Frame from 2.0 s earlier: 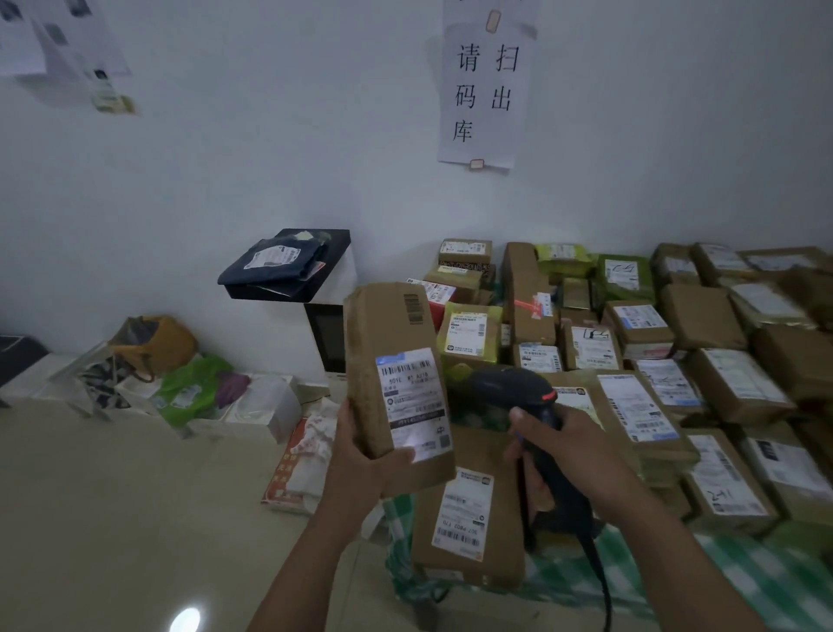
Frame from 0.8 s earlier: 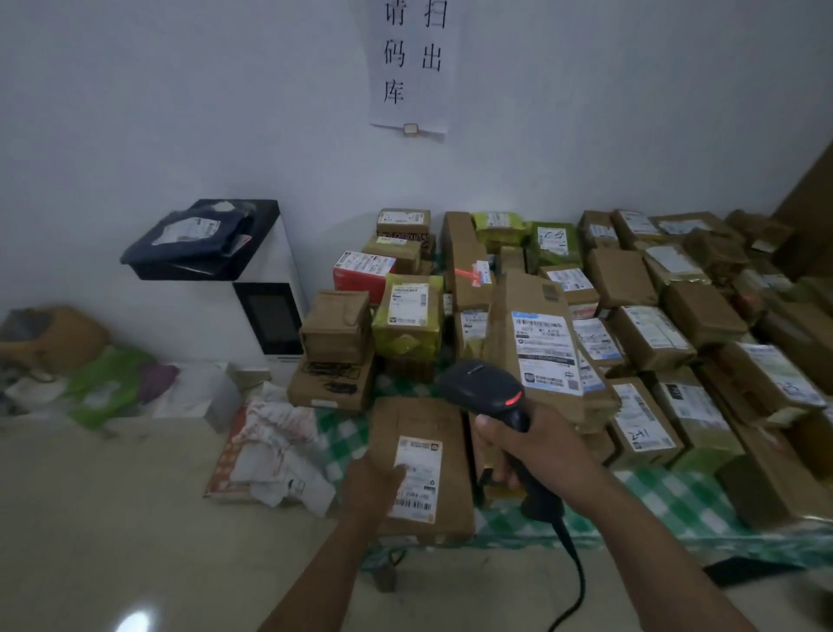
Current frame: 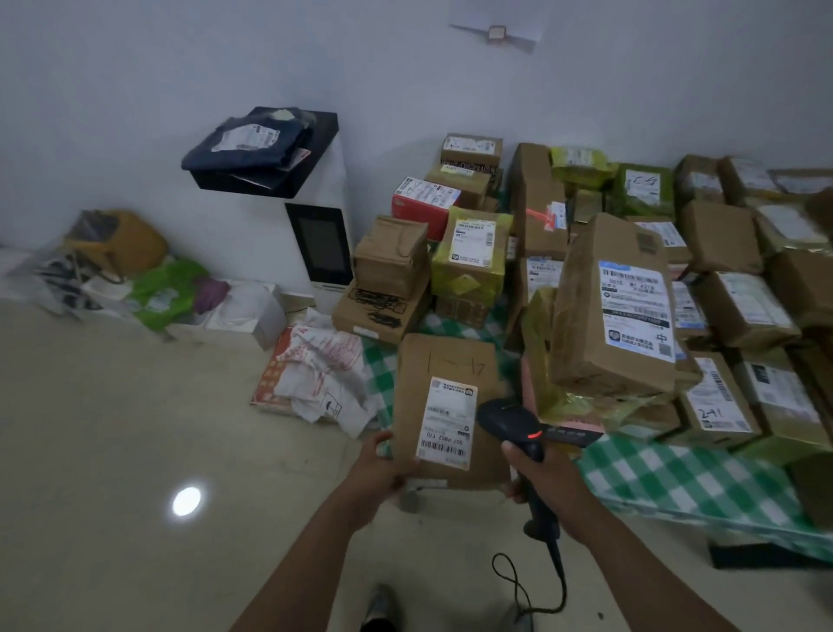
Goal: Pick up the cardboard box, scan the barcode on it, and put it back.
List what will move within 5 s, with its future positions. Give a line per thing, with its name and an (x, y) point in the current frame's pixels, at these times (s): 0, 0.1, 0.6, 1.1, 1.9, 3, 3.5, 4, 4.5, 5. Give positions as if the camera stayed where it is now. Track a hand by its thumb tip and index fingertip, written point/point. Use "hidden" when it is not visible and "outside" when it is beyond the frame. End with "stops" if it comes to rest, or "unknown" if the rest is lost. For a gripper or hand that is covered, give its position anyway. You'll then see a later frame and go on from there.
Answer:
black handheld barcode scanner: (519, 437) (514, 432) (477, 390) (465, 394) (532, 349) (740, 350) (629, 334) (517, 393) (541, 315) (533, 231)
long cardboard box with blue-and-white label: (618, 306) (618, 306) (618, 306) (618, 306) (618, 306) (627, 304) (521, 295) (472, 385) (475, 386) (475, 346)
flat cardboard box marked 1-4: (449, 410) (435, 401) (323, 325) (288, 316) (405, 353) (431, 348) stops
left hand: (421, 466)/(401, 437) (415, 479)/(395, 440) (366, 417)/(320, 390) (333, 403)/(278, 381) (380, 417)/(363, 400) (607, 326)/(587, 313) (530, 377)/(482, 306) (466, 431)/(451, 384) (460, 339)/(460, 326) (468, 253)/(462, 236)
right hand: (501, 449)/(504, 452) (497, 446)/(500, 450) (457, 402)/(462, 412) (446, 405)/(453, 415) (518, 360)/(513, 390) (720, 338)/(699, 367) (603, 335)/(595, 352) (496, 399)/(508, 416) (520, 315)/(524, 350) (514, 225)/(515, 243)

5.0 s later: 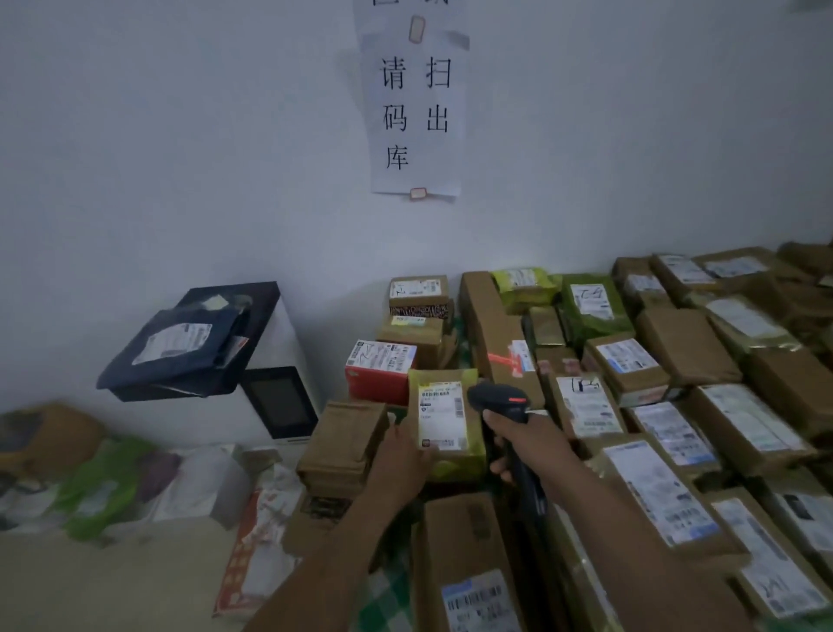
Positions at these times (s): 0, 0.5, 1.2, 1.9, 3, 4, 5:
black handheld barcode scanner: (505, 414) (511, 403) (493, 421) (461, 431) (616, 446) (566, 418) (541, 420)
yellow-taped box with white label: (445, 422) (458, 411) (392, 361) (332, 370) (541, 390) (551, 380) (551, 380)
small cardboard box with white printed logo: hidden hidden (438, 440) (438, 440) (438, 440) (451, 442) (440, 393)
left hand: (439, 439)/(427, 415) (438, 421)/(428, 406) (373, 375)/(362, 346) (327, 371)/(323, 340) (507, 392)/(504, 386) (446, 483)/(459, 408) (421, 381)/(442, 381)
right hand: (483, 412)/(488, 428) (491, 399)/(490, 417) (475, 430)/(479, 452) (445, 449)/(460, 457) (594, 446)/(585, 483) (549, 418)/(541, 455) (525, 427)/(517, 433)

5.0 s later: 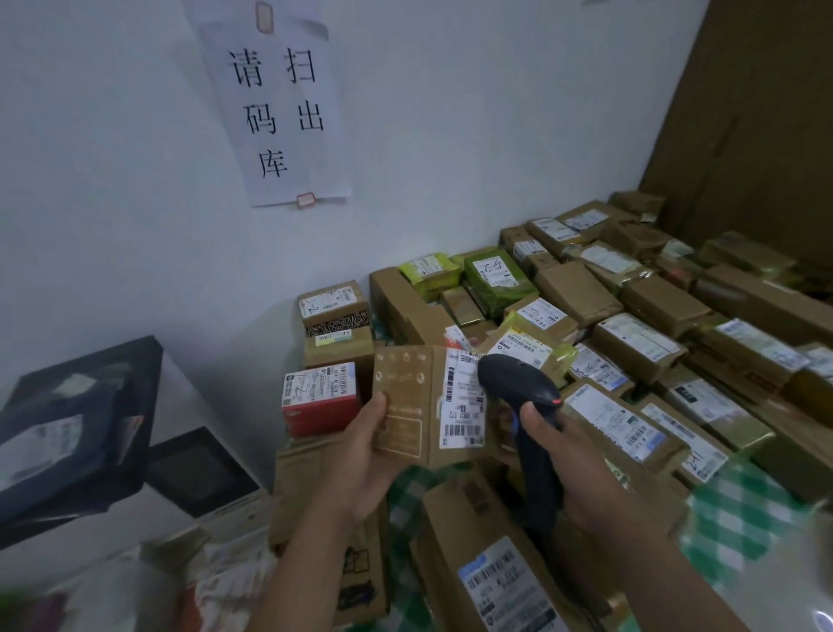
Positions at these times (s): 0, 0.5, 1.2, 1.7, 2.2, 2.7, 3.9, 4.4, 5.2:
black handheld barcode scanner: (527, 397) (530, 406) (523, 448) (518, 390) (551, 391) (574, 401) (587, 412) (568, 412) (482, 491)
yellow-taped box with white label: (523, 354) (523, 354) (523, 354) (523, 354) (523, 354) (523, 354) (519, 365) (417, 391) (418, 419)
small cardboard box with white printed logo: (429, 405) (413, 392) (375, 400) (432, 398) (460, 417) (416, 430) (439, 464) (439, 464) hidden
left hand: (398, 399)/(414, 391) (399, 418)/(374, 386) (375, 432)/(330, 406) (442, 427)/(384, 380) (456, 439)/(427, 376) (422, 465)/(397, 387) (495, 366)/(479, 372) (403, 421)/(380, 433) (364, 475)/(313, 450)
right hand: (520, 411)/(504, 417) (515, 419)/(519, 433) (512, 464)/(533, 490) (507, 400)/(502, 406) (553, 398)/(522, 417) (568, 403)/(545, 422) (583, 416)/(555, 426) (567, 420)/(539, 428) (458, 493)/(470, 542)

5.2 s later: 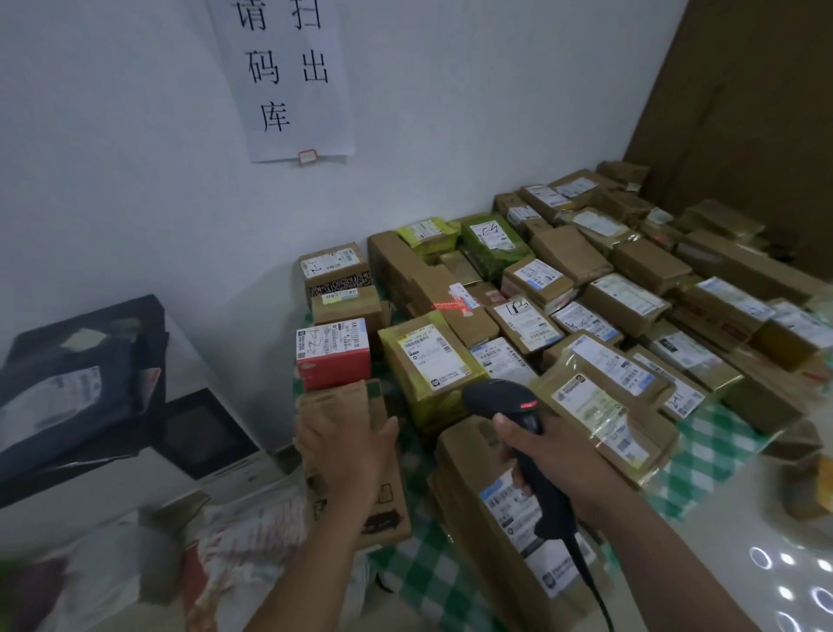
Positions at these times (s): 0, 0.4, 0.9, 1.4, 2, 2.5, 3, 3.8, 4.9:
black handheld barcode scanner: (512, 413) (454, 444) (444, 484) (399, 521) (303, 472) (255, 449) (301, 424) (499, 379) (380, 439)
small taped cardboard box with 010 label: (335, 420) (328, 435) (362, 507) (318, 573) (189, 466) (153, 434) (181, 409) (422, 321) (403, 329)
green-striped scribbled box marked 1-5: (368, 489) (368, 489) (368, 489) (368, 489) (368, 489) (368, 489) (368, 489) (368, 489) (298, 462)
left hand: (389, 414)/(337, 393) (357, 426)/(319, 414) (300, 517)/(310, 494) (305, 598)/(246, 549) (182, 471)/(171, 429) (171, 441)/(164, 399) (210, 420)/(202, 377) (434, 346)/(412, 304) (275, 511)/(271, 471)
right hand: (491, 415)/(501, 456) (432, 454)/(441, 487) (431, 503)/(417, 486) (377, 542)/(381, 537) (286, 498)/(303, 499) (243, 470)/(261, 488) (285, 442)/(300, 469) (480, 386)/(477, 423) (363, 451)/(370, 480)

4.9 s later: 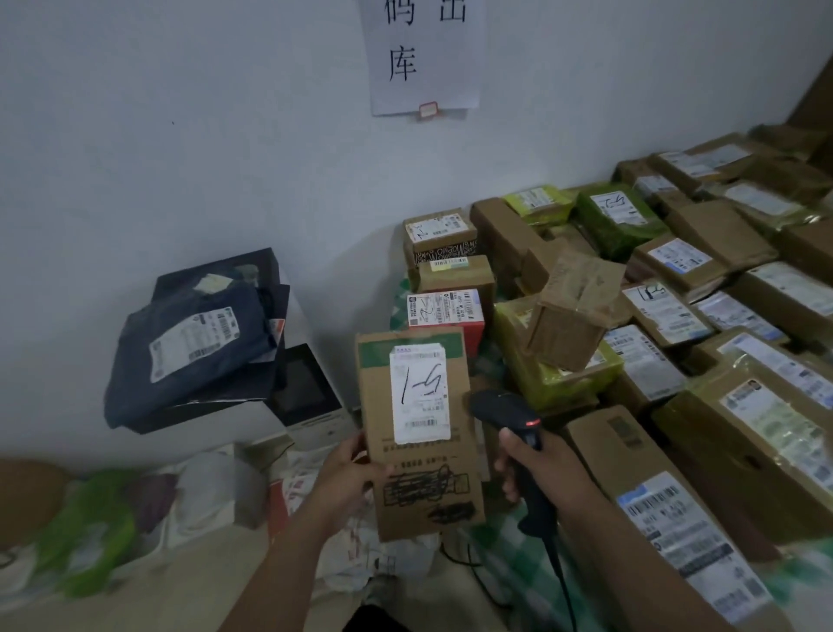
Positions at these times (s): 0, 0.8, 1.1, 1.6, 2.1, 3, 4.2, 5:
black handheld barcode scanner: (513, 422) (477, 409) (469, 407) (530, 367) (564, 329) (507, 410) (472, 420) (529, 410)
green-striped scribbled box marked 1-5: (419, 433) (357, 371) (356, 374) (395, 339) (455, 285) stops
green-striped flat box with 010 label: hidden (471, 453) (471, 453) (471, 453) (471, 453) (470, 446) (367, 412) (458, 451)
left hand: (389, 476)/(385, 435) (349, 409)/(322, 378) (350, 411)/(323, 379) (364, 355)/(354, 343) (428, 278)/(423, 279) (440, 426)/(438, 414) (371, 475)/(351, 460) (437, 501)/(431, 492)
right hand: (495, 433)/(498, 464) (466, 417)/(480, 439) (459, 418)/(469, 427) (517, 382)/(521, 415) (545, 336)/(554, 369) (490, 425)/(501, 453) (460, 433)/(465, 447) (511, 419)/(525, 459)

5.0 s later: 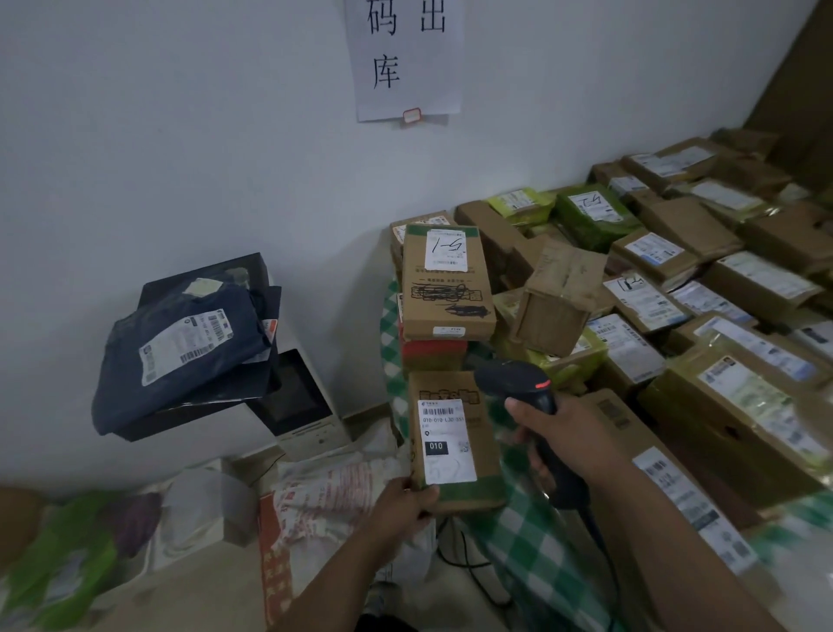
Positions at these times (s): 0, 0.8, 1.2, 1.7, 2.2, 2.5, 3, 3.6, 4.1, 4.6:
black handheld barcode scanner: (522, 392) (565, 354) (551, 351) (521, 387) (579, 481) (638, 470) (737, 369) (668, 386) (592, 417) (520, 290)
small taped cardboard box with 010 label: (560, 297) (560, 297) (560, 297) (560, 297) (560, 297) (560, 297) (569, 282) (499, 380) (484, 422) (477, 410)
green-striped scribbled box marked 1-5: (445, 281) (447, 276) (447, 285) (462, 416) (475, 457) (481, 436) (491, 460) stops
green-striped flat box with 010 label: (454, 440) (479, 426) (479, 426) hidden hidden hidden hidden hidden hidden hidden
left hand: (436, 491)/(428, 485) (419, 301)/(422, 318) (418, 344)/(416, 344) (423, 500)/(431, 477) (453, 535)/(447, 522) (469, 499)/(462, 496) (618, 315)/(545, 270) (467, 373)/(429, 366) (473, 417)/(465, 394) (430, 338)/(426, 305)
right hand: (506, 401)/(520, 440) (545, 365)/(552, 395) (531, 362)/(537, 397) (502, 399)/(510, 432) (553, 494)/(570, 536) (612, 479)/(627, 528) (707, 374)/(711, 408) (643, 394)/(648, 440) (565, 416)/(567, 468) (499, 294)/(503, 320)

